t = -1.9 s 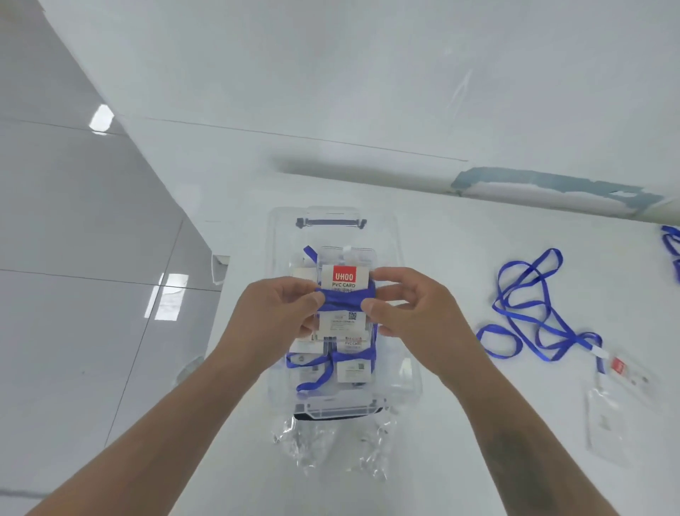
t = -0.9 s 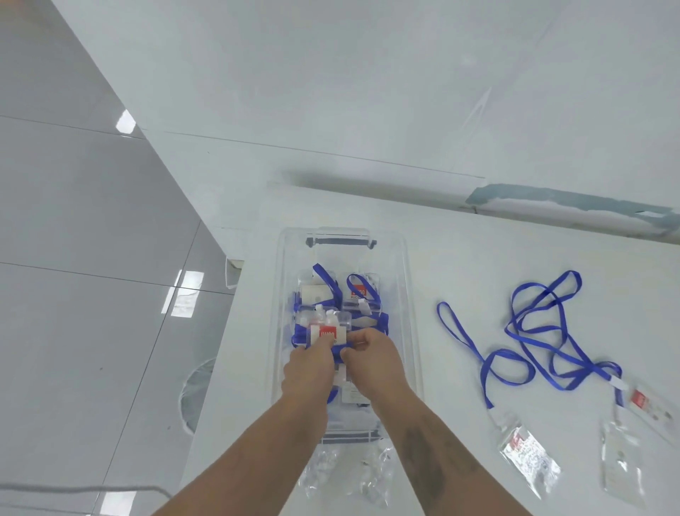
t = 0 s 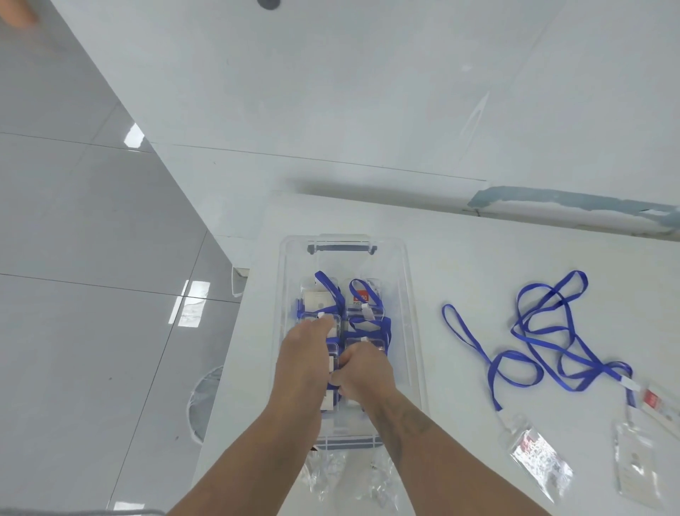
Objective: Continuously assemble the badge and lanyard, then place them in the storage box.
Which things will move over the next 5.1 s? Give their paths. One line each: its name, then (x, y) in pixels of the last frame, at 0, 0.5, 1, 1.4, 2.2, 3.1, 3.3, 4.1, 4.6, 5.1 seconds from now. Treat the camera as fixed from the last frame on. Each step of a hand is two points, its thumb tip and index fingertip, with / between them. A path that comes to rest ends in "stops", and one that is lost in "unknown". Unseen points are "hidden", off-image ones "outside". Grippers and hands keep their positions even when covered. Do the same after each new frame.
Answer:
red-logo badge holder with blue lanyard: (330, 364) (330, 383) stops
red-logo badge holder with blue lanyard: (540, 461) (540, 461) (540, 461) (540, 461) (538, 469) (561, 357) (585, 406) (596, 378) (635, 425) (600, 377)
left hand: (325, 313)/(332, 323) (323, 305)/(322, 287) (380, 351)/(369, 307) (549, 411)/(540, 377) (533, 436)/(545, 428) (585, 391)/(568, 376) (602, 400)/(578, 388) (595, 381)/(595, 372) (604, 405)/(613, 400) (583, 372)/(588, 368)
right hand: (330, 375)/(335, 371) (357, 349)/(352, 344) (453, 366)/(456, 331) (613, 418)/(606, 399) (559, 427)/(542, 401) (608, 388)/(610, 378) (602, 404)/(605, 402) (602, 409)/(607, 440) (667, 397)/(667, 400) (626, 423)/(611, 442)

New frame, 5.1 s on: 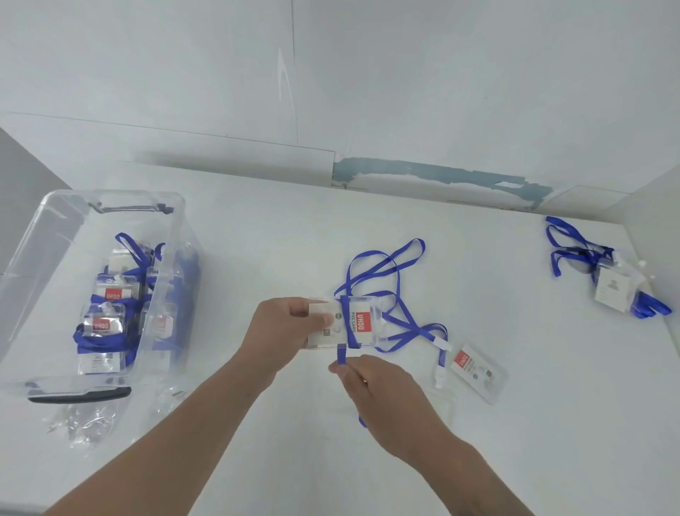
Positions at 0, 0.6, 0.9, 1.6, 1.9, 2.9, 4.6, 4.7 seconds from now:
red-logo badge holder with blue lanyard: (345, 323) (364, 352) (338, 306) (359, 342) (353, 324) (333, 335) (146, 338) (146, 338)
left hand: (329, 319)/(333, 314) (342, 340)/(353, 331) (321, 306)/(327, 301) (338, 336)/(351, 329) (336, 326)/(344, 318) (311, 319)/(313, 323) unknown
right hand: (342, 363)/(341, 384) (369, 314)/(362, 317) (345, 345)/(325, 360) (357, 308)/(360, 309) (388, 285)/(357, 298) (339, 297)/(336, 282) (140, 283)/(144, 281) (140, 283)/(145, 281)

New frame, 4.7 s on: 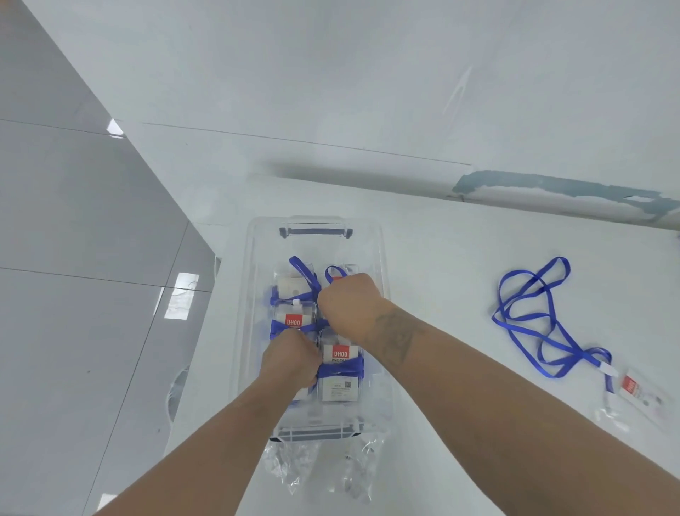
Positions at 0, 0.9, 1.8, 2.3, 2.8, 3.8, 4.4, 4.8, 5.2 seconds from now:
red-logo badge holder with blue lanyard: (644, 396) (644, 396) (644, 396) (644, 396) (633, 385) (646, 347) (638, 300) (662, 351) (642, 298)
left hand: (312, 355)/(310, 359) (317, 296)/(319, 306) (559, 357)/(543, 323) (631, 387)/(619, 364) (626, 390)/(609, 370) (649, 338)/(659, 339) (635, 294)/(643, 291) (648, 329)/(665, 332) (662, 297)/(661, 293)
right hand: (334, 311)/(331, 308) (374, 272)/(366, 268) (666, 374)/(658, 346) outside (634, 395)/(627, 356) outside/(670, 341) (640, 351)/(636, 372) outside (648, 328)/(672, 341)

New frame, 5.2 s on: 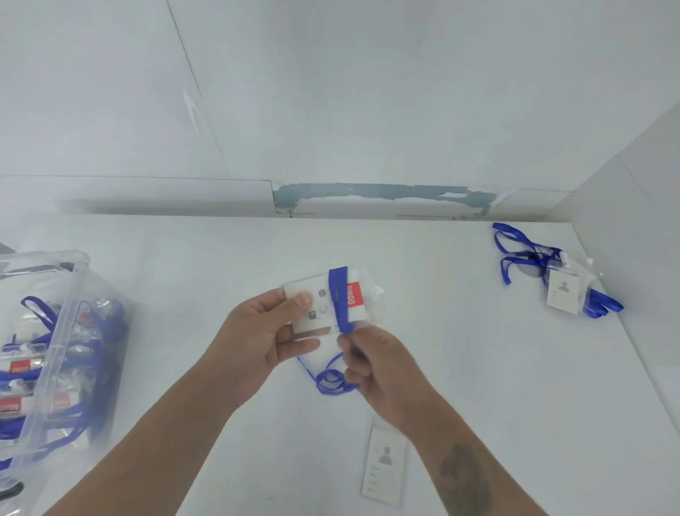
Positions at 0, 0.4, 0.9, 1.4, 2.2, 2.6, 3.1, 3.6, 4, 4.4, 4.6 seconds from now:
red-logo badge holder with blue lanyard: (329, 300) (319, 338) (332, 324) (316, 347) (328, 331) (344, 372) (230, 424) outside (5, 357) (13, 344) (23, 333)
left hand: (310, 299)/(321, 294) (299, 322)/(317, 321) (317, 314)/(327, 311) (301, 326)/(319, 329) (306, 329)/(318, 322) (330, 349)/(337, 347) (175, 411)/(183, 418) outside outside outside outside
right hand: (345, 331)/(344, 343) (331, 346)/(327, 352) (354, 351)/(350, 349) (336, 339)/(333, 344) (339, 317)/(334, 322) (344, 343)/(357, 346) (190, 415)/(193, 415) outside outside outside outside

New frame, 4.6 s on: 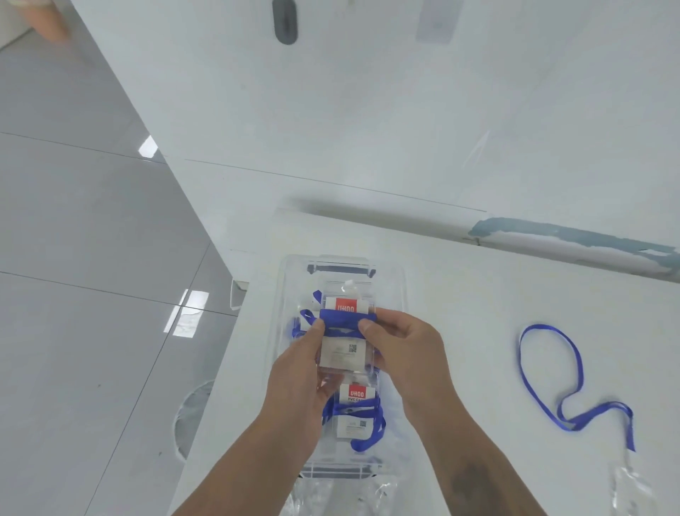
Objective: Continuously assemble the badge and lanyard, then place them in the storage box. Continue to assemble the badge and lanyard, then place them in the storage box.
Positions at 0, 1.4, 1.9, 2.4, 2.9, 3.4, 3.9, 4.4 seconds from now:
red-logo badge holder with blue lanyard: (345, 328) (310, 325) (306, 331) stops
portrait-icon badge holder with blue lanyard: (633, 495) (633, 495) (633, 495) (633, 495) (633, 495) (638, 515) (641, 474) outside
left hand: (324, 323)/(335, 328) (327, 342)/(326, 339) (391, 343)/(382, 315) (595, 397)/(583, 357) (658, 427)/(644, 389) (641, 482)/(609, 443) (644, 474)/(627, 460) outside
right hand: (365, 318)/(367, 310) (331, 313)/(334, 308) (422, 348)/(431, 328) (662, 425)/(662, 399) outside (645, 467)/(651, 462) (677, 453)/(676, 467) outside

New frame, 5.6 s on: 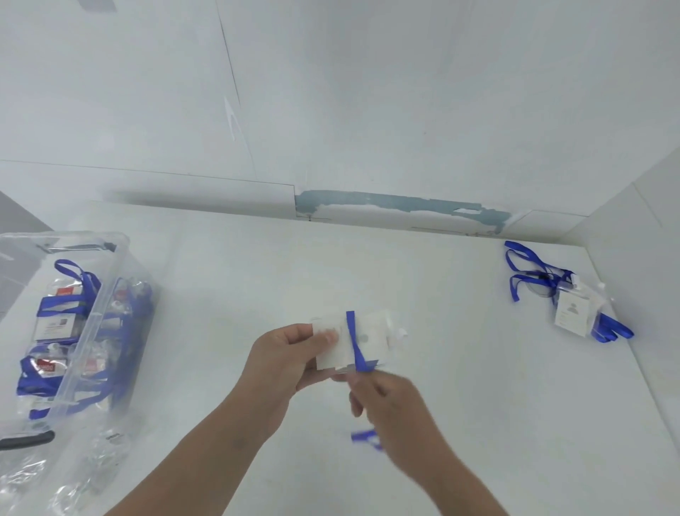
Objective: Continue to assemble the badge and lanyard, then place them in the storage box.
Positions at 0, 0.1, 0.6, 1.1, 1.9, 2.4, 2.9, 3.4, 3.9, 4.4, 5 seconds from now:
portrait-icon badge holder with blue lanyard: (354, 340) (346, 341) (357, 367) (346, 389) (355, 364) (367, 403) (251, 456) (60, 463) (24, 335) (100, 301) (108, 305)
left hand: (335, 334)/(339, 336) (324, 335)/(326, 335) (334, 353)/(342, 358) (326, 364)/(329, 371) (334, 363)/(339, 359) (348, 386)/(355, 386) (216, 435)/(222, 441) (27, 441)/(32, 439) (15, 329)/(19, 326) (86, 293)/(96, 293) (82, 298)/(86, 307)
right hand: (353, 380)/(344, 406) (339, 387)/(333, 404) (367, 336)/(370, 350) (361, 377)/(359, 373) (369, 339)/(352, 347) (364, 377)/(377, 386) (236, 428)/(232, 408) (30, 435)/(21, 419) outside/(13, 293) (45, 300)/(93, 292) (74, 295)/(102, 305)

